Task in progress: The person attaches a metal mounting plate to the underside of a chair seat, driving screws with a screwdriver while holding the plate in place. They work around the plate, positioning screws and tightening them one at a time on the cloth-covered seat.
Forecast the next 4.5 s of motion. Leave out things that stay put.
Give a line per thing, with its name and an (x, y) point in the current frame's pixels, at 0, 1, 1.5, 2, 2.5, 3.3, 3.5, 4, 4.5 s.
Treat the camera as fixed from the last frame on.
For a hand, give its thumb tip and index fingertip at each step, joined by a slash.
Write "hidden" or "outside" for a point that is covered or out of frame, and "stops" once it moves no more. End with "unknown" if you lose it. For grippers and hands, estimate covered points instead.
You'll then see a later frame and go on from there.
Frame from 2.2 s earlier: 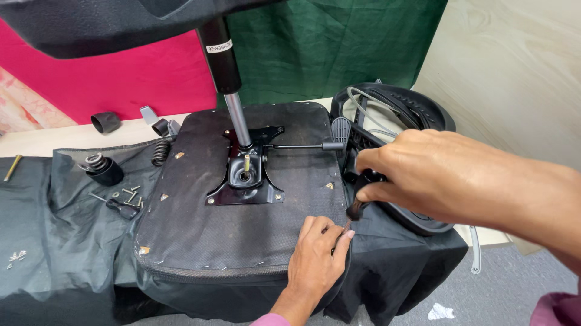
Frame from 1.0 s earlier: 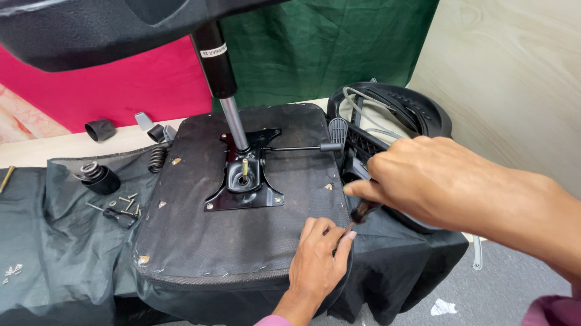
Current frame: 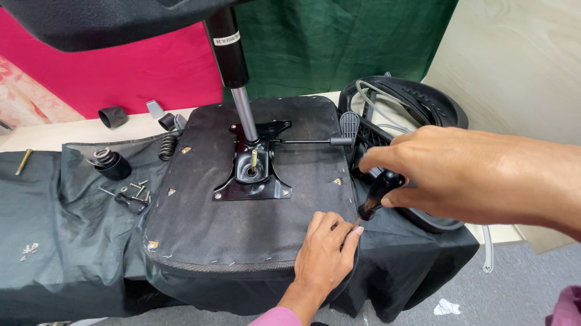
large black-handled screwdriver: (373, 199) (368, 199) (375, 211) (379, 195) (370, 207) (368, 212) (373, 211) (370, 202) (370, 204)
left hand: (360, 231)/(353, 231) (361, 232)/(351, 229) (364, 233)/(352, 227) (364, 237)/(345, 218) (363, 235)/(344, 217) (363, 233)/(346, 228) stops
right hand: (349, 212)/(345, 172) (377, 177)/(430, 183) (345, 205)/(352, 158) (369, 204)/(361, 181) (363, 191)/(396, 192) (359, 202)/(389, 197) (363, 195)/(405, 195) (353, 217)/(356, 189) (383, 209)/(372, 189)

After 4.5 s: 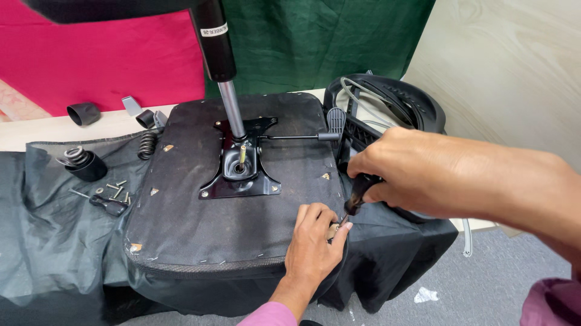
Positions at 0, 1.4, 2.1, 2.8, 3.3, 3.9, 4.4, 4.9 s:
large black-handled screwdriver: (357, 195) (373, 194) (356, 201) (366, 187) (361, 190) (374, 190) (364, 173) (366, 179)
left hand: (349, 226)/(335, 222) (352, 230)/(336, 222) (347, 225)/(336, 223) (346, 223)/(335, 222) (343, 221)/(341, 206) (325, 198)/(337, 202) (325, 198)/(330, 195) (298, 196)/(292, 210)
right hand: (370, 198)/(359, 179) (373, 173)/(398, 177) (361, 192)/(414, 193) (381, 190)/(366, 170) (352, 181)/(366, 172) (373, 164)/(399, 167) (357, 176)/(356, 152) (361, 182)/(366, 172)

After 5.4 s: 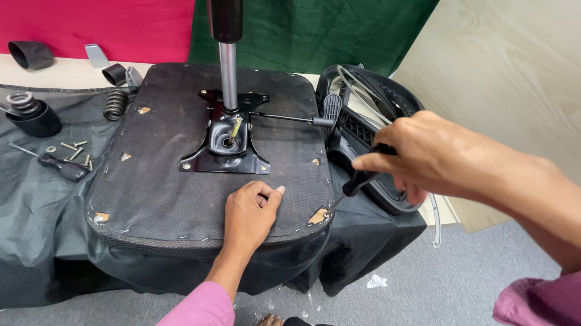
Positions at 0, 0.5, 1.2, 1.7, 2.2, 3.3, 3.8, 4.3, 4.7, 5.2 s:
large black-handled screwdriver: (358, 181) (354, 179) (352, 171) (349, 174) (352, 183) (359, 175) (358, 176) (354, 185) (352, 186) (354, 182)
right hand: (364, 167)/(397, 170) (381, 189)/(343, 160) (362, 177)/(358, 158) (363, 178)/(384, 169) (399, 189)/(356, 166) (339, 183)/(339, 161) (366, 173)/(373, 163) (365, 169)/(404, 183) (368, 173)/(386, 169) (365, 173)/(378, 165)

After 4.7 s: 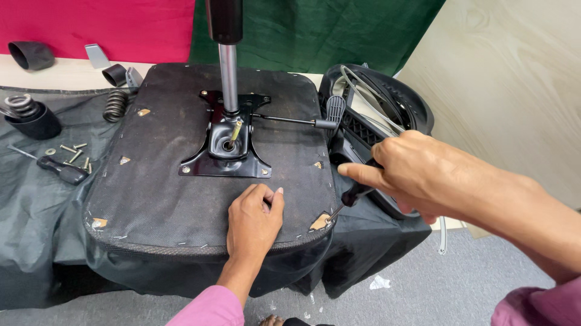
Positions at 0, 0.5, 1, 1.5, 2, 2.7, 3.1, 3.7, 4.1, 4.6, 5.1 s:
large black-handled screwdriver: (357, 192) (359, 188) (358, 179) (347, 200) (353, 193) (355, 192) (346, 198) (307, 176) (245, 202) (241, 196) (248, 196)
small silver screw: (328, 220) (327, 220) (327, 220) (326, 221) (325, 219) (326, 219) (325, 217) (293, 225) stops
left hand: (281, 190)/(270, 205) (281, 189)/(270, 203) (283, 190)/(271, 204) (282, 191)/(272, 205) (284, 190)/(273, 204) (282, 190)/(272, 204) (283, 189)/(272, 203) (275, 190)/(265, 203) (220, 182)/(226, 194) (195, 180)/(188, 180) (163, 196)/(162, 190)
right hand: (373, 178)/(392, 175) (370, 179)/(384, 170) (352, 198)/(367, 168) (347, 193)/(357, 175) (362, 208)/(341, 183) (353, 212)/(353, 184) (347, 188)/(352, 193) (311, 173)/(330, 177) (253, 208)/(252, 207) (241, 206)/(246, 210) (248, 204)/(259, 212)

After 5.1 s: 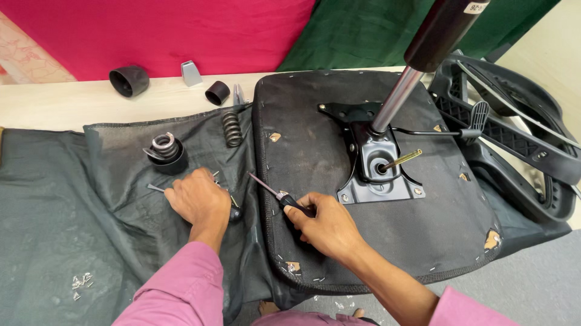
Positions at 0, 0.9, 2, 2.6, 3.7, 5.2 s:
large black-handled screwdriver: (288, 201) (288, 204) (386, 153) (374, 130) (365, 135) (354, 137)
small silver screw: hidden (223, 165) (322, 167) (327, 177) (334, 179) (334, 179)
left hand: (211, 187)/(211, 181) (225, 167)/(219, 165) (322, 170)/(318, 161) (330, 180)/(326, 171) (339, 184)/(332, 174) (342, 180)/(337, 176)
right hand: (287, 210)/(296, 218) (293, 209)/(300, 204) (398, 133)/(410, 125) (385, 110)/(386, 84) (372, 117)/(368, 92) (379, 126)/(363, 109)

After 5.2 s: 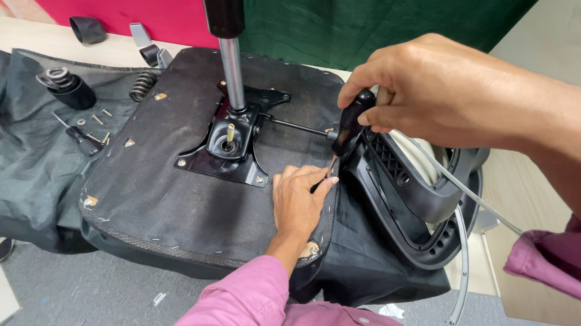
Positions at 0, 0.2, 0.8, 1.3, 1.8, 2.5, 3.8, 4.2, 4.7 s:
large black-handled screwdriver: (348, 133) (353, 138) (343, 134) (341, 135) (354, 130) (352, 134) (345, 143) (350, 147) (351, 134)
right hand: (377, 122)/(361, 101) (363, 111)/(388, 101) (350, 114)/(340, 106) (349, 109)/(408, 110) (332, 152)/(332, 114) (335, 141)/(355, 100) (351, 119)/(414, 114) (360, 119)/(415, 127) (356, 135)/(398, 129)

